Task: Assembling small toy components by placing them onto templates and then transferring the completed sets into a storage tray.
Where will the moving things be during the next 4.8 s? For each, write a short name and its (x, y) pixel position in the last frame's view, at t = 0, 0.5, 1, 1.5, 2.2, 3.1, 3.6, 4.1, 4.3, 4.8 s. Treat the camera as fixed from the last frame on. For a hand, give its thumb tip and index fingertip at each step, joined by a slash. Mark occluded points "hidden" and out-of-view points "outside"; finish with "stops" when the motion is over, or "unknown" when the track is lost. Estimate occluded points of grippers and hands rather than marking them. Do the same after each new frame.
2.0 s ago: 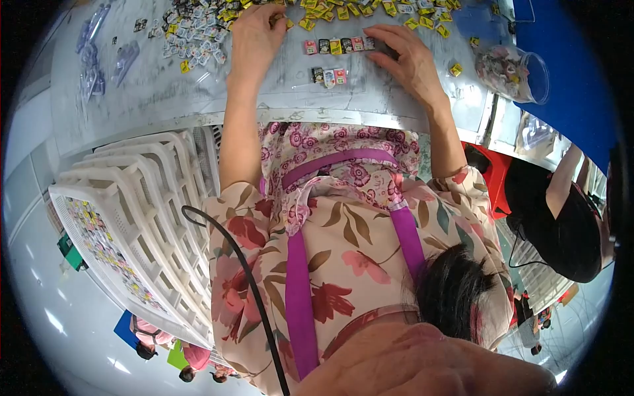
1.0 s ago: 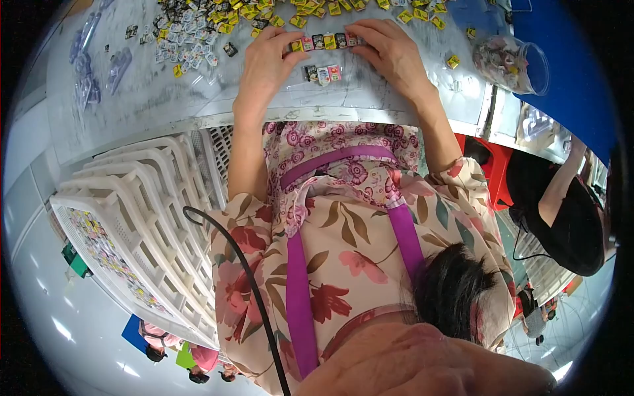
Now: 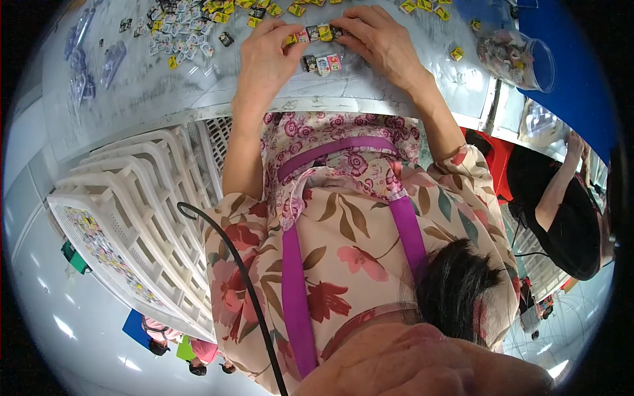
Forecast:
row of colorful toy tiles: (320, 34) (318, 31) (324, 57) (322, 76) (324, 74) (324, 66) (329, 66) (323, 66) (322, 65) (320, 61)
clear template with three tiles: (322, 64) (322, 64) (322, 64) (322, 64) (322, 64) (322, 64) (319, 55) (316, 54) (319, 53) (317, 48)
left hand: (303, 42)/(298, 29) (304, 41)/(299, 28) (306, 66)/(302, 51) (307, 88)/(305, 73) (315, 83)/(310, 72) (324, 84)/(329, 73) (321, 69)/(318, 46) (320, 72)/(312, 45) (321, 76)/(317, 48) (281, 67)/(271, 47)
right hand: (339, 37)/(334, 19) (339, 36)/(335, 19) (351, 63)/(342, 42) (346, 84)/(340, 66) (353, 75)/(350, 56) (360, 76)/(352, 60) (356, 82)/(350, 59) (357, 84)/(350, 55) (351, 89)/(343, 55) (346, 77)/(341, 37)

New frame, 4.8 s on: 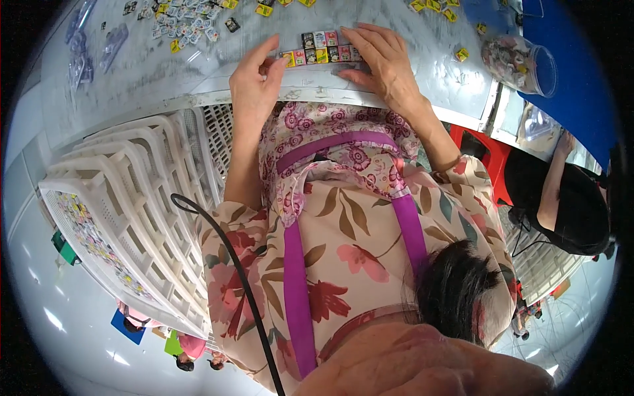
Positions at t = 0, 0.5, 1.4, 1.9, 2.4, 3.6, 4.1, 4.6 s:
row of colorful toy tiles: (321, 55) (333, 41) (138, 238) (121, 273) (128, 268) (127, 262) hidden hidden
clear template with three tiles: (320, 41) (314, 31) (128, 233) (115, 265) (124, 261) (121, 253) hidden hidden
left hand: (281, 60)/(271, 39) (277, 49)/(289, 34) (110, 297)/(107, 290) (117, 277)/(119, 273) (122, 273)/(128, 275) (127, 273)/(119, 265) (85, 220)/(82, 213) outside
right hand: (346, 73)/(344, 32) (347, 57)/(344, 13) (321, 30)/(315, 10) (342, 31)/(334, 21) (348, 25)/(341, 17) (340, 25)/(332, 17) (337, 36)/(329, 26) (330, 49)/(322, 40)

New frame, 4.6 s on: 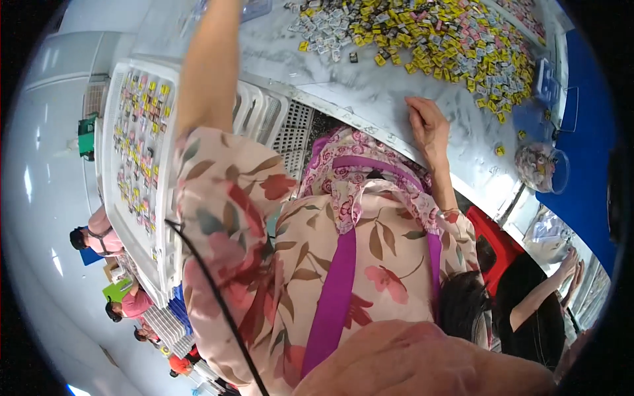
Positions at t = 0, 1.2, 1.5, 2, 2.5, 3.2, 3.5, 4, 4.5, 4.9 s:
clear plastic template: hidden (269, 35) (275, 33) (334, 65) (410, 125) stops
black toy tile: (353, 56) (353, 56) (353, 56) (353, 56) (353, 61) (410, 77) (406, 74) (399, 77) (410, 106) (410, 107)
pink toy tile: hidden hidden hidden hidden hidden hidden (414, 77) (408, 77) (419, 109) (418, 111)
yellow toy tile: hidden hidden hidden hidden hidden (436, 90) (436, 91) (417, 80) (427, 112) (426, 115)
left hand: outside (262, 41)/(255, 42) (271, 49)/(267, 48) (406, 122)/(408, 118) (361, 70)/(361, 58) (414, 85)/(419, 69) (406, 82)/(412, 65) (397, 82)/(403, 69) (406, 114)/(414, 100) (410, 113)/(416, 100)
right hand: (413, 110)/(410, 100) (406, 114)/(402, 100) (408, 109)/(404, 97) (460, 51)/(456, 33) (464, 51)/(470, 54) (431, 95)/(432, 74) (433, 96)/(436, 80) (409, 83)/(414, 71) (421, 116)/(425, 103) (423, 118)/(427, 104)

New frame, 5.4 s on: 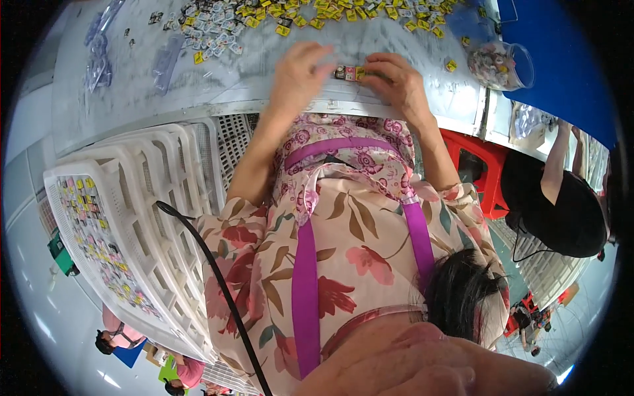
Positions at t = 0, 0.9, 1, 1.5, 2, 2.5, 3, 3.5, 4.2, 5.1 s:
row of yellow, black and other toy tiles: hidden (320, 48) (334, 48) (347, 47) stops
white toy tile: hidden hidden hidden hidden hidden (334, 30) (329, 47) (335, 49) stops
left hand: (335, 69)/(334, 55) (322, 53)/(320, 39) (338, 52)/(337, 38) (351, 51)/(351, 37) (345, 13)/(349, 3) (331, 35)/(330, 22) (326, 54)/(325, 40) (237, 13)/(233, 3) outside (315, 50)/(315, 46)
right hand: (369, 77)/(368, 67) (348, 44)/(345, 31) (360, 42)/(361, 31) (377, 39)/(374, 27) (388, 1)/outside (392, 43)/(393, 29) (366, 52)/(363, 36) (390, 19)/(393, 7) outside (374, 54)/(372, 40)

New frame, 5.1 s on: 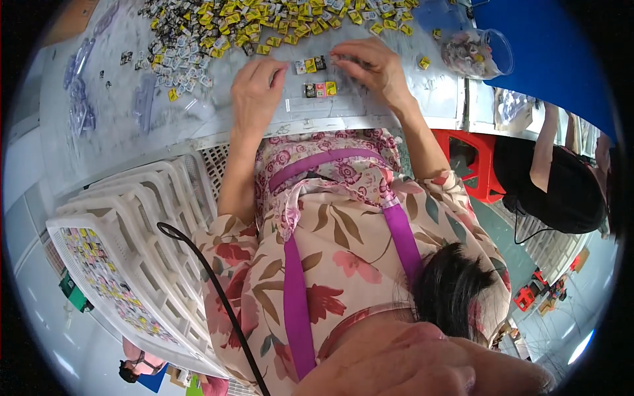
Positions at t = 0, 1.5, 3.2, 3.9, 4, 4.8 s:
left hand: (283, 69)/(282, 65) (252, 61)/(247, 48) (283, 61)/(279, 54) (288, 76)/(283, 58) (289, 75)/(283, 58) (284, 75)/(278, 53)
right hand: (341, 63)/(337, 50) (365, 45)/(362, 27) (345, 62)/(338, 46) (331, 67)/(328, 46) (331, 66)/(328, 47) (339, 5)/outside

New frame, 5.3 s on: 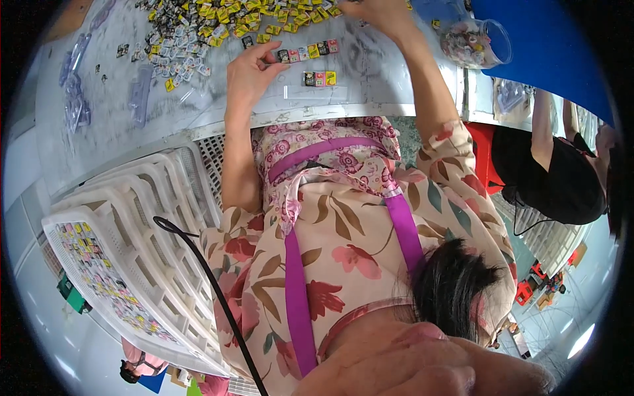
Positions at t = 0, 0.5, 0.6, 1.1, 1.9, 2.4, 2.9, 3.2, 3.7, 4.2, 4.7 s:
row of yellow, black and other toy tiles: (312, 50) (309, 51) (308, 51) (306, 52) (301, 52) (308, 68) (318, 95) (318, 93) (318, 93) (318, 90) (317, 87)
white toy tile: (303, 53) (299, 54) (299, 54) (296, 54) (291, 54) (298, 70) (309, 95) (308, 92) (307, 92) (308, 90) (307, 86)
left hand: (282, 69)/(275, 47) (285, 69)/(278, 49) (286, 67)/(279, 49) (288, 63)/(281, 51) (282, 62)/(279, 49) (286, 77)/(284, 63) (294, 98)/(296, 83) (294, 95)/(297, 81) (294, 96)/(300, 80) (305, 101)/(303, 82) (296, 94)/(296, 82)
right hand: (342, 7)/(346, 3) (343, 50)/(337, 31) (338, 53)/(331, 34) (328, 55)/(324, 41) (322, 55)/(315, 39) (334, 74)/(327, 55) (342, 103)/(336, 85) (341, 101)/(336, 82) (339, 97)/(339, 85) (348, 99)/(345, 81) (348, 96)/(346, 84)

